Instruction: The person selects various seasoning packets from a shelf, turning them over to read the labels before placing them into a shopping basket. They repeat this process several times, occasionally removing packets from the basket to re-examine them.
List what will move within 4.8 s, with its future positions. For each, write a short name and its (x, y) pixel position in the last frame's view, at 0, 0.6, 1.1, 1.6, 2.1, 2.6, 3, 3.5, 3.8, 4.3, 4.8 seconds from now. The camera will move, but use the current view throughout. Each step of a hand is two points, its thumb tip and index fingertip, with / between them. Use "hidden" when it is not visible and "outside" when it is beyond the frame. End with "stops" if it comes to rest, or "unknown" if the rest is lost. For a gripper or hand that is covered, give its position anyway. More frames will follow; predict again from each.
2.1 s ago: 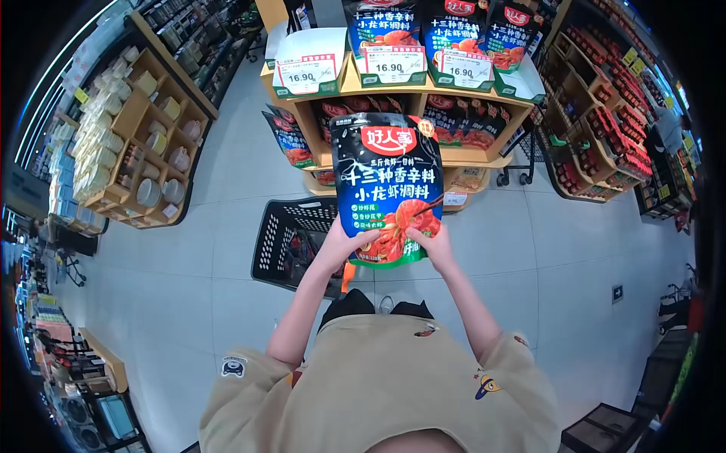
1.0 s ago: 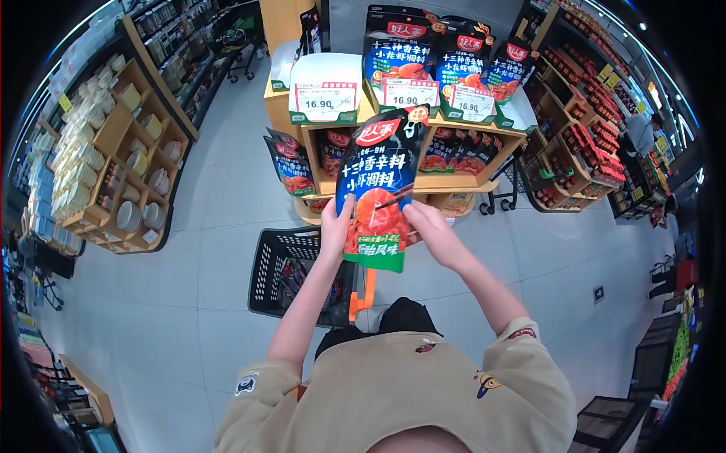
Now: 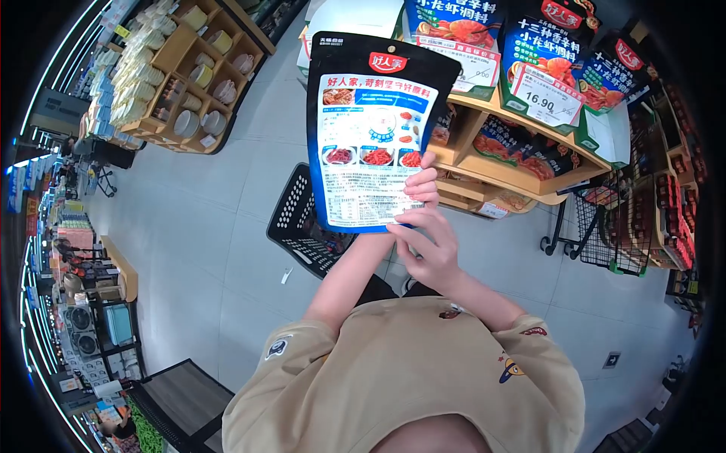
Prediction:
green-bottomed thirteen-spice seasoning packet: (374, 134) (441, 43) outside outside (453, 18) (453, 19) (455, 17) (467, 19) stops
left hand: (402, 150)/(420, 167) (381, 32)/(385, 34) outside outside outside outside outside (334, 240)/(336, 236) (325, 267)/(327, 264) (339, 251)/(341, 252) (348, 245)/(349, 245)
right hand: (402, 241)/(394, 224) (478, 88)/(477, 68) outside (484, 8)/(484, 7) (482, 24)/(489, 26) outside/(503, 5) outside/(506, 1) (452, 91)/(460, 75) (346, 216)/(344, 215) (370, 252)/(374, 255) (348, 239)/(355, 246)

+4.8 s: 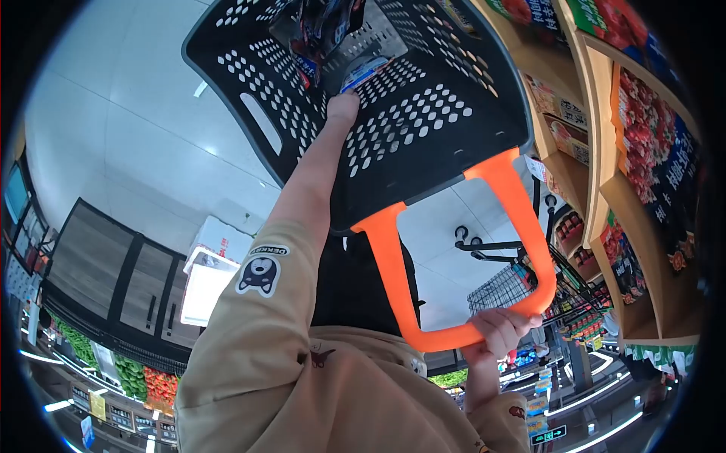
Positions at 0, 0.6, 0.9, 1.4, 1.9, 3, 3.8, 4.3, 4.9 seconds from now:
red-bottomed spicy crayfish seasoning packet: (357, 77) (390, 142) outside outside outside (567, 450) outside hidden outside
black shopping basket with orange handle: (361, 96) (403, 201) (384, 198) (276, 108) stops
left hand: (350, 102)/(351, 100) (365, 198)/(382, 194) outside unknown
right hand: (490, 347)/(476, 321) (484, 356)/(482, 339) (477, 355)/(486, 351) outside (563, 451)/(564, 444) (567, 441)/(563, 435) outside outside outside

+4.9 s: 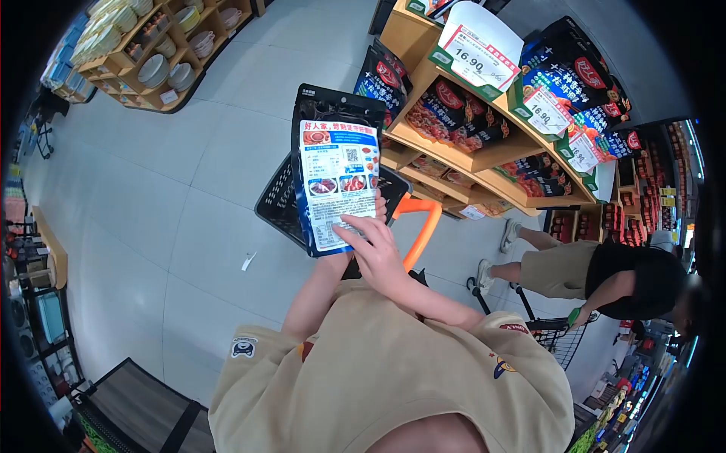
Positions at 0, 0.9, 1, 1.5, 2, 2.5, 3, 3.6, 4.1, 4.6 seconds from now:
red-bottomed spicy crayfish seasoning packet: (340, 170) (363, 207) (362, 207) (371, 215) (473, 213) (481, 205) (521, 85) outside (501, 16) (498, 16)
left hand: (351, 189)/(375, 196) (325, 204)/(327, 215) (324, 205)/(326, 215) (338, 216)/(338, 227) (466, 220)/(463, 232) (474, 215)/(469, 228) (492, 76)/(486, 81) outside outside outside
right hand: (358, 249)/(342, 229) (384, 238)/(385, 244) (385, 239)/(387, 249) (402, 240)/(403, 250) (490, 231)/(485, 239) (499, 222)/(492, 231) (554, 133)/(545, 137) (548, 17)/(543, 10) (524, 34)/(527, 28) (527, 32)/(514, 34)

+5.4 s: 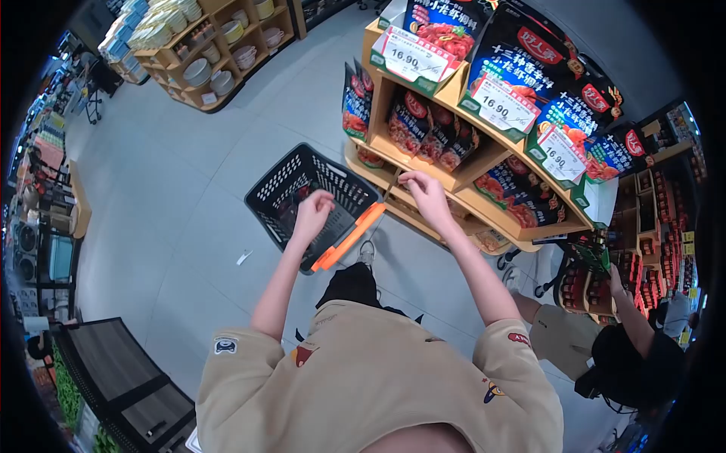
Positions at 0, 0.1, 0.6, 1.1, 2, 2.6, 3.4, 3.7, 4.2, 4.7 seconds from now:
green-bottomed thirteen-spice seasoning packet: hidden hidden hidden hidden (293, 200) (273, 155) (259, 173) (302, 169) (305, 168) (295, 168)
black shopping basket with orange handle: (309, 204) (309, 204) (300, 198) (292, 192) (302, 196) (310, 204) (299, 198) stops
left hand: (328, 202)/(331, 198) (316, 245)/(316, 242) (299, 243)/(300, 243) (284, 211)/(286, 213) (293, 207)/(293, 208) (263, 171)/(268, 167) (241, 130)/(247, 133) (221, 107)/(264, 105) (274, 168)/(280, 181) (263, 168)/(271, 179)
right hand: (409, 182)/(403, 181) (382, 209)/(376, 207) (335, 241)/(339, 244) (328, 237)/(331, 236) (330, 235)/(338, 242) (330, 241)/(336, 240) (309, 191)/(315, 184) (321, 179)/(317, 180) (314, 178)/(313, 180) (283, 191)/(297, 193)

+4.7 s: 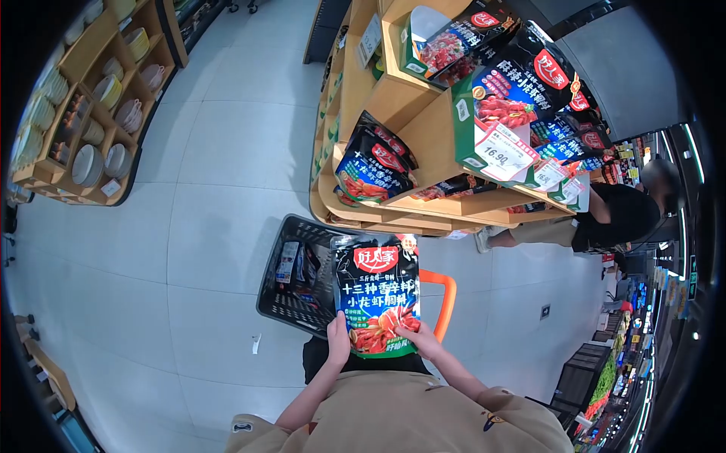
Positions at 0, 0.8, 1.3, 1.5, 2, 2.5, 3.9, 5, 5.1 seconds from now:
green-bottomed thirteen-spice seasoning packet: (378, 297) (411, 305) (508, 306) (522, 306) (538, 298) (556, 264) (595, 164) (588, 169) (588, 169)
left hand: (338, 313)/(355, 318) (399, 335)/(394, 324) (488, 331)/(488, 322) (505, 328)/(503, 320) (526, 316)/(524, 312) (544, 279)/(540, 279) (584, 162)/(583, 159) (497, 298)/(495, 293) (480, 319)/(478, 315)
right hand: (396, 332)/(396, 319) (420, 341)/(421, 319) (508, 333)/(502, 316) (522, 331)/(518, 315) (536, 324)/(530, 314) (557, 280)/(553, 270) (595, 172)/(592, 169) (551, 249)/(555, 238) (535, 263)/(537, 251)

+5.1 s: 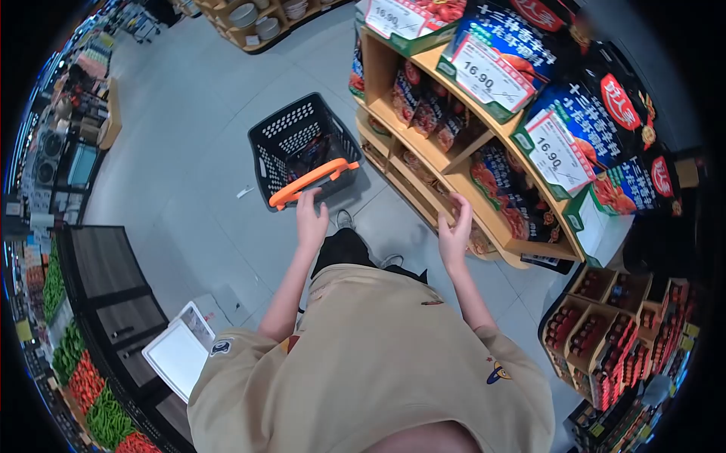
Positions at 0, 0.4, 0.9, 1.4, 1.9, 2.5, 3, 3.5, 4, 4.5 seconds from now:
red-bottomed spicy crayfish seasoning packet: hidden hidden hidden (288, 165) (289, 160) (252, 118) (282, 127) (382, 163) (394, 192) (384, 201)
black shopping basket with orange handle: (302, 149) (302, 149) (287, 144) (286, 141) (286, 132) (273, 123) (287, 157) stops
left hand: (322, 206)/(319, 191) (270, 193)/(271, 187) (278, 163)/(280, 164) (295, 173)/(292, 175) (287, 167)/(288, 167) (249, 126)/(252, 123) (221, 82)/(244, 67) (344, 101)/(377, 100) (351, 145)/(392, 172) (355, 228)/(363, 203)
right hand: (443, 213)/(454, 196) (342, 193)/(341, 179) (291, 170)/(293, 176) (292, 169)/(298, 179) (293, 168)/(298, 176) (292, 170)/(295, 175) (324, 180)/(354, 143) (380, 237)/(397, 205) (389, 251)/(405, 231) (378, 253)/(387, 239)

